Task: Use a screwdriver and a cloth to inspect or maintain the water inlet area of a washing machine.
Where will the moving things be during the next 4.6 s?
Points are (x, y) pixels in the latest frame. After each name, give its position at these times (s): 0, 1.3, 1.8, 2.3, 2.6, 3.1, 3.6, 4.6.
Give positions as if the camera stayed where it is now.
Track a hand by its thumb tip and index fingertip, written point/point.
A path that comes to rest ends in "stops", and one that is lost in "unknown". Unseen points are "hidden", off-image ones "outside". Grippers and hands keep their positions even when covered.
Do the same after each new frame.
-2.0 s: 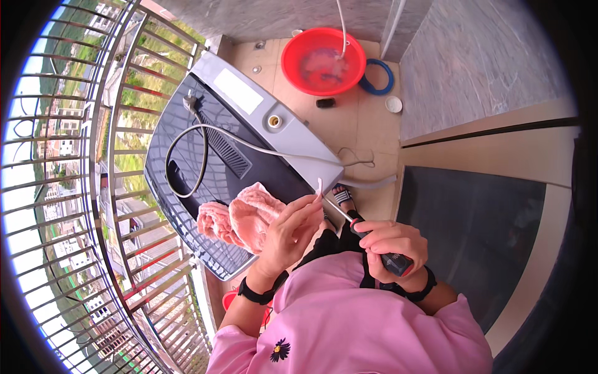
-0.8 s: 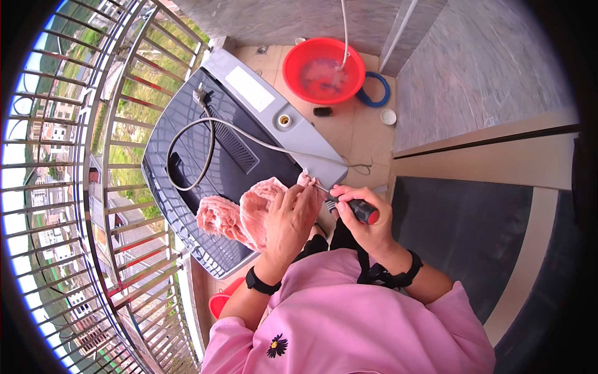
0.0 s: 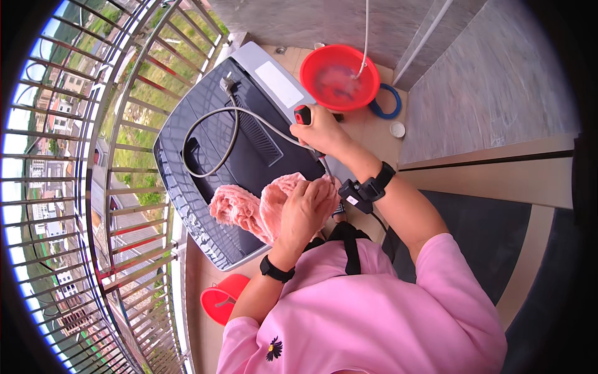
black and red screwdriver: (311, 140) (353, 195) (336, 157) (362, 192) (391, 236) (369, 224) (368, 216) (351, 209)
pink cloth: (268, 207) (268, 209) (266, 211) (265, 214) (274, 219) (279, 217) (278, 214) (269, 217)
left hand: (332, 200)/(327, 185) (334, 197)/(329, 181) (332, 196)/(329, 193) (330, 211)/(329, 206) (320, 247)/(322, 239) (333, 231)/(328, 221) (341, 221)/(343, 205) (339, 205)/(338, 191)
right hand: (296, 133)/(301, 130) (334, 196)/(342, 192) (316, 142)/(329, 147) (341, 191)/(347, 187) (376, 239)/(381, 231) (361, 247)/(373, 235) (356, 221)/(367, 211) (337, 209)/(343, 201)

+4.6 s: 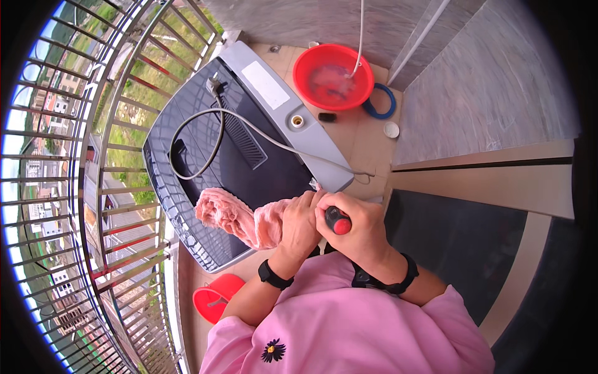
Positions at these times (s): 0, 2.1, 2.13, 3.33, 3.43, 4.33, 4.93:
black and red screwdriver: (334, 216) (414, 183) (418, 184) (404, 190) (405, 193) (326, 161) (270, 180)
pink cloth: (252, 222) (256, 222) (255, 222) (254, 223) (243, 222) (257, 244) (186, 283)
left hand: (324, 210)/(323, 196) (310, 244)/(312, 237) (304, 246)/(305, 239) (319, 223)/(322, 215) (299, 228)/(301, 222) (249, 250)/(247, 237) (167, 269)/(176, 270)
right hand: (320, 216)/(325, 208) (382, 168)/(400, 173) (390, 168)/(407, 174) (391, 176)/(401, 180) (392, 178)/(403, 182) (320, 166)/(321, 152) (268, 190)/(262, 166)

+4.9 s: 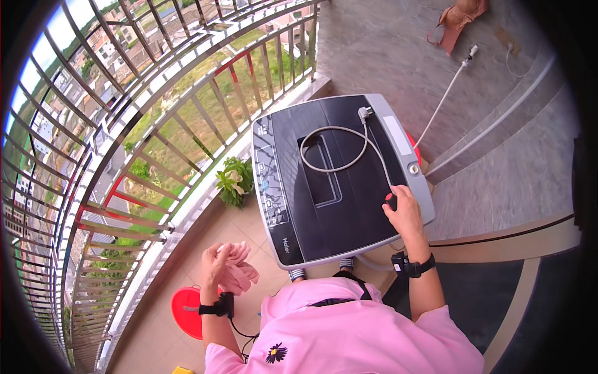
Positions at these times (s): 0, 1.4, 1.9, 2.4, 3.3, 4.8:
black and red screwdriver: (391, 200) (416, 220) (400, 207) (378, 217) (332, 220) hidden
pink cloth: (237, 269) (231, 206) (278, 200) (323, 173) (302, 203) hidden
grey power cord with plug: (365, 137) (365, 137) (365, 137) (365, 137) (365, 137) (335, 131)
left hand: (226, 246)/(230, 252) (176, 196)/(182, 201) (229, 152)/(246, 160) (285, 156)/(296, 149) (286, 231)/(278, 229) (270, 240)/(269, 231)
right hand: (384, 207)/(389, 188) (437, 211)/(425, 215) (416, 209)/(406, 207) (383, 227)/(385, 214) (332, 228)/(337, 216) (365, 177)/(362, 172)

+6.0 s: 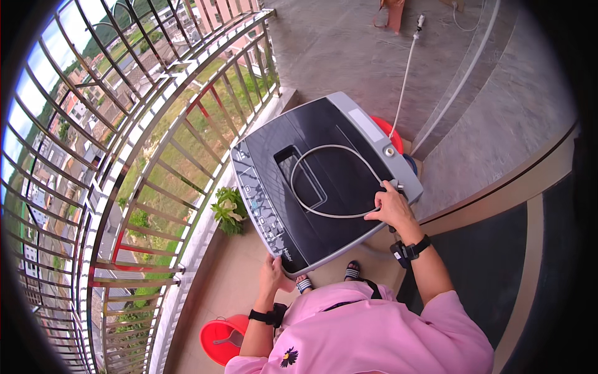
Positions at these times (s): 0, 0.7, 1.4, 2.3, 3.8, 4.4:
black and red screwdriver: (392, 229) (431, 232) (438, 235) (445, 244) (429, 246) (441, 256)
pink cloth: (285, 280) (307, 270) (299, 254) (290, 233) (335, 192) (324, 192)
grey power cord with plug: (332, 147) (360, 180) (377, 203) (394, 204) (416, 282) (384, 228)
dark folding washing machine lid: (322, 178) (322, 178) (327, 172) (334, 167) (378, 152) (383, 139)
left hand: (278, 257)/(276, 252) (305, 241)/(301, 223) (300, 199)/(285, 190) (302, 177)/(285, 181) (334, 163)/(326, 168) (271, 161)/(277, 156)
right hand: (370, 219)/(381, 209) (427, 212)/(432, 221) (433, 224)/(441, 227) (462, 221)/(458, 231) (437, 234)/(435, 243) (448, 241)/(446, 249)

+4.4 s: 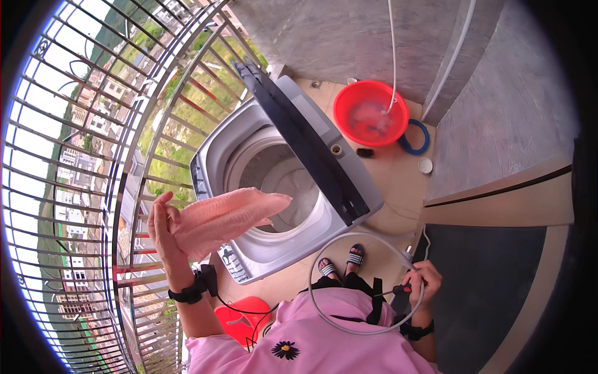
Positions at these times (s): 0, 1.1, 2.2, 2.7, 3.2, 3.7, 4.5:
black and red screwdriver: (399, 290) (322, 268) (450, 244) (446, 231) (423, 169) (404, 121) (369, 106)
pink cloth: (224, 220) (192, 340) (407, 242) (424, 187) (387, 147) (368, 116) (351, 107)
grey power cord with plug: (327, 245) (360, 238) (312, 218) (312, 218) (312, 218) hidden hidden
dark folding washing machine lid: (304, 142) (304, 142) (304, 142) (304, 142) (304, 142) (287, 134) (283, 146)
left hand: (154, 207)/(167, 196) (169, 342)/(177, 331) (387, 259)/(394, 250) (432, 220)/(439, 203) (405, 198)/(420, 164) (339, 173)/(274, 144) (312, 187)/(280, 172)
right hand: (412, 273)/(411, 279) (297, 233)/(305, 221) (461, 219)/(471, 205) (466, 232)/(455, 229) (417, 181)/(409, 164) (397, 142)/(378, 114) (378, 109)/(362, 101)

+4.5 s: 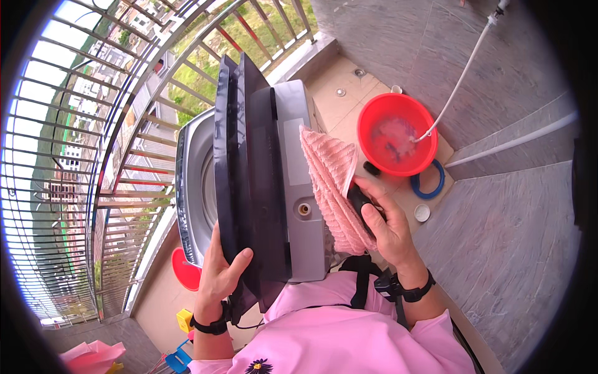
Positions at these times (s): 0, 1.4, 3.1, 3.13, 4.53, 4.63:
black and red screwdriver: (357, 196) (282, 205) (295, 227) (299, 231) (319, 225) (327, 218)
pink cloth: (334, 187) (269, 180) (284, 203) (287, 204) (304, 202) (306, 196)
dark folding washing machine lid: (249, 182) (240, 196) (243, 185) (244, 186) (247, 191) (247, 193)
left hand: (248, 252)/(230, 216) (243, 247)/(227, 213) (243, 243)/(231, 215) (242, 242)/(230, 215) (226, 231)/(230, 211) (222, 230)/(229, 211)
right hand: (362, 209)/(354, 182) (283, 215)/(270, 190) (283, 230)/(277, 202) (287, 237)/(282, 208) (305, 237)/(300, 213) (307, 232)/(304, 207)

